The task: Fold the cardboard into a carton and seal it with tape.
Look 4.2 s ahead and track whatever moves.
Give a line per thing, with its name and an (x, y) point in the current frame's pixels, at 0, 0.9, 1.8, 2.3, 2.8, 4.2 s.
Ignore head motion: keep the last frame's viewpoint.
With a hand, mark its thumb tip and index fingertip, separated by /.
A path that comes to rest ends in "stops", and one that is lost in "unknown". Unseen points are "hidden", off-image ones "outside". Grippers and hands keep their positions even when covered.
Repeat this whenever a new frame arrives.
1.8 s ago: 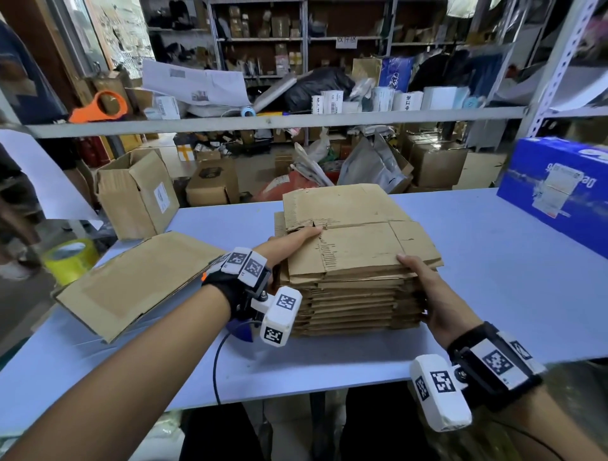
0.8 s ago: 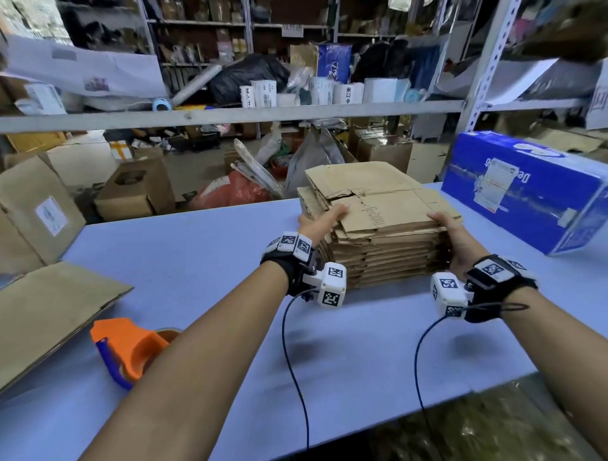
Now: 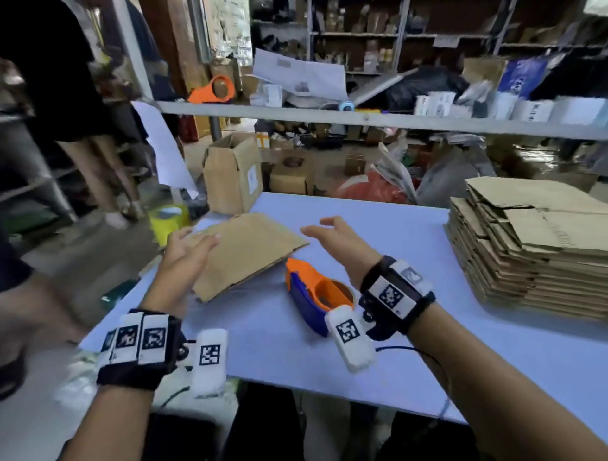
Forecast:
brown cardboard carton: (242, 252) (227, 225) (333, 231) (340, 228) (352, 230) (352, 241)
orange and blue tape dispenser: (316, 296) (313, 300) (460, 296) stops
left hand: (219, 231)/(200, 228) (201, 241)/(179, 211) (312, 204)/(307, 156) (308, 164)/(290, 163) (324, 171)/(318, 189) (325, 200)/(334, 187)
right hand: (301, 227)/(318, 222) (293, 304)/(310, 266) (420, 216)/(450, 180) (406, 170)/(402, 182) (388, 180)/(384, 186) (398, 208)/(389, 193)

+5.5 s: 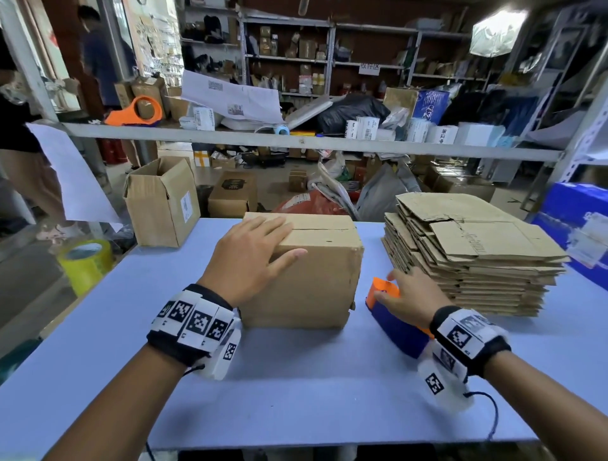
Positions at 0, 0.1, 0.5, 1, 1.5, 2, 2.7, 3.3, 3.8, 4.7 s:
orange and blue tape dispenser: (397, 317) (397, 316) (398, 314) (345, 168) (290, 186) (287, 184) (293, 182) (294, 185) (306, 171) (312, 191)
left hand: (301, 251)/(290, 230) (302, 251)/(290, 229) (303, 252)/(290, 229) (304, 250)/(290, 229) (235, 175)/(270, 197) (249, 154)/(269, 178) (252, 168)/(248, 196) (226, 168)/(212, 197) (259, 228)/(229, 215) (250, 217)/(238, 231)
right hand: (377, 292)/(389, 283) (375, 307)/(389, 288) (396, 313)/(397, 296) (365, 151)/(354, 156) (303, 155)/(294, 177) (298, 151)/(291, 177) (297, 150)/(309, 180) (297, 152)/(310, 182) (314, 135)/(313, 165) (319, 160)/(315, 185)

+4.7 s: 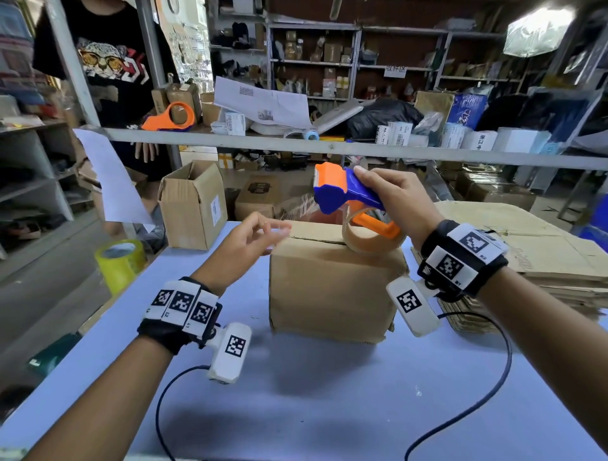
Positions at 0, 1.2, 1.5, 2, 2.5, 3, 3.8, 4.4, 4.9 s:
brown cardboard carton: (333, 282) (333, 285) (333, 284) (333, 283) (333, 283) (342, 282) (306, 278) (297, 278) (307, 280)
orange and blue tape dispenser: (357, 204) (336, 216) (337, 216) (335, 214) (339, 217) (378, 221) (368, 224) (357, 222) (371, 227)
left hand: (283, 226)/(271, 239) (275, 249)/(284, 265) (272, 256)/(280, 266) (281, 224)/(289, 226) (290, 225)/(291, 227) (290, 228)/(297, 228) (256, 222)/(264, 217) (261, 222)/(267, 214) (272, 228)/(278, 221)
right hand: (358, 169)/(351, 194) (325, 176)/(335, 203) (324, 177)/(333, 203) (324, 176)/(339, 205) (318, 182)/(334, 202) (354, 189)/(373, 206) (353, 187)/(372, 215) (339, 189)/(361, 215) (352, 193)/(374, 216)

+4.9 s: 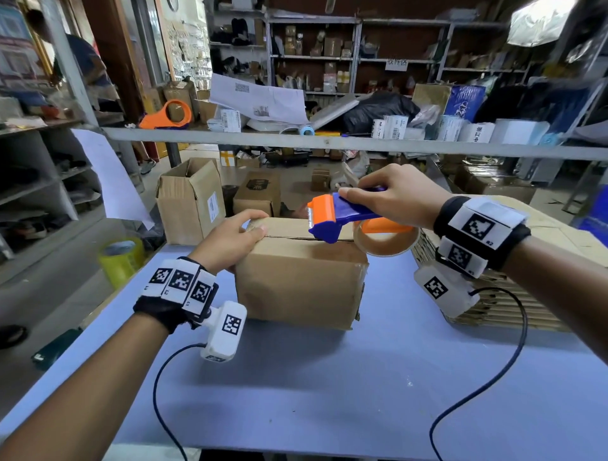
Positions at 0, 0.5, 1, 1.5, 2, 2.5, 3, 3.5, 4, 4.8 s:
brown cardboard carton: (300, 274) (303, 276) (303, 278) (303, 280) (304, 279) (307, 278) (307, 276) (308, 276) (307, 276) (315, 286)
orange and blue tape dispenser: (361, 221) (366, 228) (362, 227) (353, 226) (385, 210) (427, 224) (462, 239) (419, 275) (392, 287) (421, 303)
left hand: (264, 223)/(271, 216) (265, 226)/(274, 213) (265, 233)/(273, 219) (262, 241)/(272, 230) (264, 241)/(274, 231) (268, 241)/(279, 230) (267, 241)/(277, 230) (266, 241)/(276, 231) (266, 241)/(275, 230) (280, 246)/(269, 231)
right hand: (340, 187)/(364, 209) (341, 195)/(362, 215) (339, 198)/(360, 215) (324, 201)/(340, 210) (357, 186)/(380, 197) (405, 199)/(417, 213) (432, 221)/(458, 223) (393, 258)/(423, 251) (396, 288)/(400, 277) (375, 238)/(368, 230)

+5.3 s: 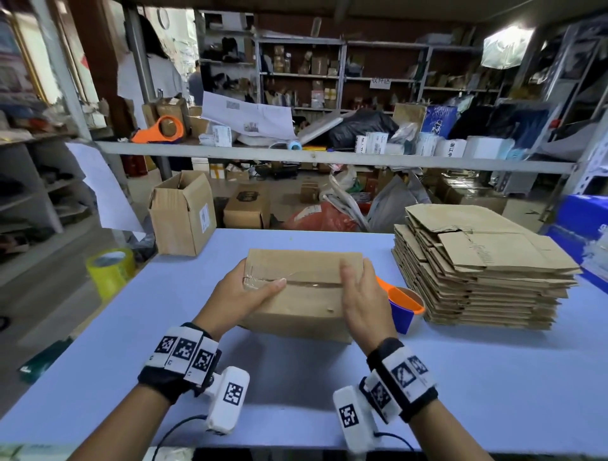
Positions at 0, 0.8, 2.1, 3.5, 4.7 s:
brown cardboard carton: (302, 293) (291, 259) (291, 271) (217, 218) (220, 216)
brown cardboard carton: (489, 238) (489, 238) (489, 238) (489, 238) (508, 231)
left hand: (285, 279)/(273, 263) (248, 273)/(225, 234) (269, 260)/(280, 253) (200, 227)/(206, 194) (460, 246)/(450, 252)
right hand: (340, 258)/(343, 260) (331, 276)/(343, 254) (325, 268)/(323, 240) (228, 232)/(237, 221) (542, 255)/(560, 264)

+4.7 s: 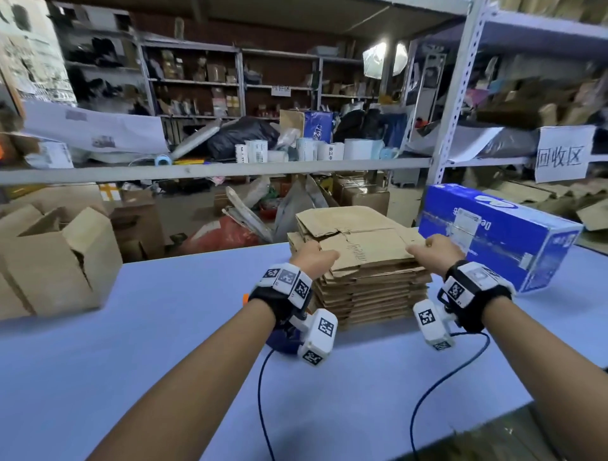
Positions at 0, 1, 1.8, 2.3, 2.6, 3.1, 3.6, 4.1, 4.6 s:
brown cardboard carton: (361, 236) (220, 176) (73, 357) (119, 332) (126, 328) (93, 322) (114, 323) (117, 327) (122, 321)
left hand: (337, 251)/(328, 259) (181, 184)/(176, 160) (119, 321)/(101, 311) (153, 305)/(144, 311) (147, 314)/(150, 314) (66, 309)/(98, 295) (105, 287)/(76, 248) (99, 290)/(110, 270) (104, 279)/(112, 267)
right hand: (407, 247)/(422, 252) (307, 220)/(312, 200) (155, 295)/(157, 280) (190, 282)/(191, 272) (222, 236)/(223, 205) (178, 240)/(189, 236) (191, 261)/(207, 224) (202, 266)/(188, 252) (203, 260)/(192, 249)

